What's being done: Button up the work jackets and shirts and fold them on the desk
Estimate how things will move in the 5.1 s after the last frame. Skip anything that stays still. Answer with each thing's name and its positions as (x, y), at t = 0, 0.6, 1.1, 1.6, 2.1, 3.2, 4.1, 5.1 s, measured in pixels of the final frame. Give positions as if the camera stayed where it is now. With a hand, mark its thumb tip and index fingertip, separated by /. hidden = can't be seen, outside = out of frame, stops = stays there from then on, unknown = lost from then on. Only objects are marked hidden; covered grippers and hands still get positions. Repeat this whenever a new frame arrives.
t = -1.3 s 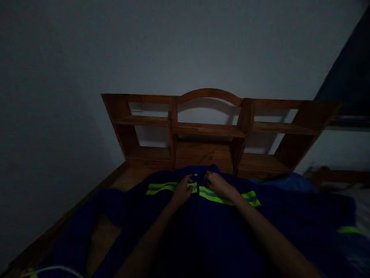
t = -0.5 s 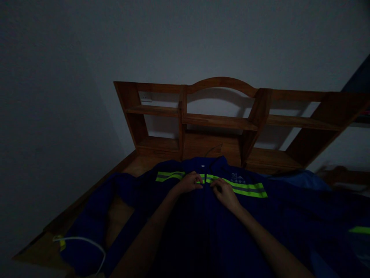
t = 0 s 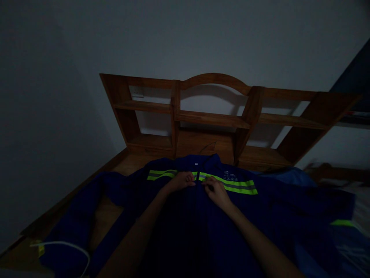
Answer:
left hand: (195, 185)/(193, 182) (199, 180)/(198, 179) (200, 179)/(201, 178) (201, 180)/(202, 179) (206, 177)/(203, 178) (201, 177)/(200, 179) (205, 182)/(203, 176) (197, 174)/(198, 171)
right hand: (207, 187)/(201, 185) (205, 180)/(204, 179) (206, 181)/(204, 179) (204, 182)/(205, 180) (206, 181)/(206, 178) (206, 180)/(206, 179) (208, 178)/(207, 179) (218, 174)/(217, 167)

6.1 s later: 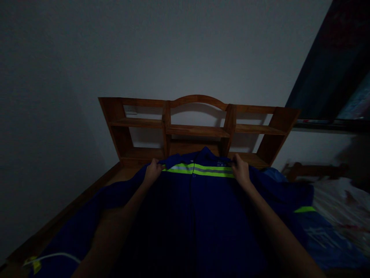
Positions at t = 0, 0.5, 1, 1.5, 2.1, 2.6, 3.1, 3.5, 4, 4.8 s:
blue work jacket with reflective stripes: (194, 212) (195, 201) stops
left hand: (160, 165)/(160, 163) (176, 174)/(172, 158) (188, 185)/(191, 186) (189, 185)/(192, 186) (188, 191)/(189, 188) (193, 186)/(191, 185) (194, 187)/(190, 187) (192, 188)/(189, 186) (193, 188)/(190, 184) (194, 188)/(190, 188)
right hand: (234, 163)/(231, 160) (219, 174)/(217, 164) (196, 186)/(192, 187) (199, 192)/(194, 192) (197, 190)/(193, 188) (195, 188)/(195, 187) (194, 191)/(194, 188) (193, 192)/(194, 189) (195, 188)/(195, 187) (196, 186)/(195, 189)

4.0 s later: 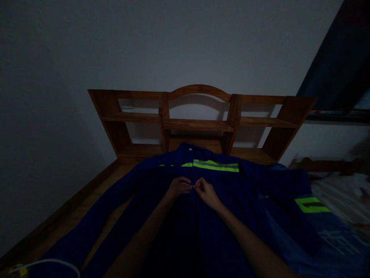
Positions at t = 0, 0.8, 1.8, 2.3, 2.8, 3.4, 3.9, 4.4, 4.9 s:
blue work jacket with reflective stripes: (195, 199) (195, 200) (195, 200) (195, 201) (197, 209) (196, 221) (194, 220) stops
left hand: (194, 187)/(190, 183) (195, 186)/(191, 186) (194, 190)/(192, 187) (192, 186)/(191, 187) (190, 189)/(192, 190) (191, 230)/(196, 220) (190, 228)/(192, 223) (195, 223)/(198, 222) (194, 223)/(196, 223)
right hand: (196, 186)/(196, 185) (196, 184)/(196, 188) (197, 185)/(197, 188) (198, 182)/(198, 186) (200, 183)/(199, 186) (211, 222)/(205, 218) (204, 235)/(198, 234) (207, 231)/(200, 223) (201, 226)/(198, 225)

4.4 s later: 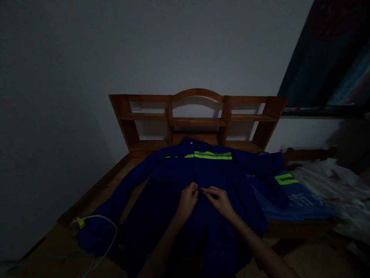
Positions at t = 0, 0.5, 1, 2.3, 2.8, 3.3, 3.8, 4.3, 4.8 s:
left hand: (197, 191)/(200, 190) (197, 192)/(198, 193) (198, 190)/(197, 192) (198, 189)/(198, 197) (196, 190)/(197, 196) (199, 192)/(196, 197) (199, 192)/(196, 197) (198, 192)/(197, 195) (200, 194)/(195, 197)
right hand: (206, 193)/(201, 190) (202, 192)/(200, 192) (201, 194)/(201, 192) (202, 190)/(201, 194) (202, 188)/(200, 191) stops

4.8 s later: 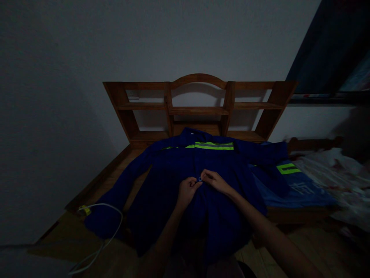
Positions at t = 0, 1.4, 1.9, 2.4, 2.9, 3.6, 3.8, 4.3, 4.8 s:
blue work jacket with reflective stripes: (198, 178) (200, 183) (202, 172) stops
left hand: (201, 183)/(196, 186) (158, 178)/(155, 172) (156, 158)/(151, 156) (193, 209)/(195, 192) (174, 205)/(176, 206) (197, 182)/(197, 181) (200, 185)/(200, 182) (203, 190)/(203, 189) (201, 193)/(202, 193)
right hand: (203, 177)/(203, 180) (253, 180)/(254, 178) (248, 148)/(252, 145) (224, 202)/(208, 188) (225, 210)/(216, 194) (228, 193)/(222, 191) (225, 215)/(216, 204) (229, 204)/(222, 195) (211, 213)/(206, 204)

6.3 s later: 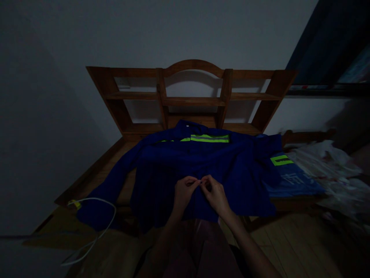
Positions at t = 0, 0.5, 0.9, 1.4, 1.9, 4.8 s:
left hand: (199, 181)/(199, 182) (198, 183)/(197, 184) (199, 184)/(196, 184) (198, 184)/(198, 183) (196, 182)/(195, 183) (192, 181)/(192, 177)

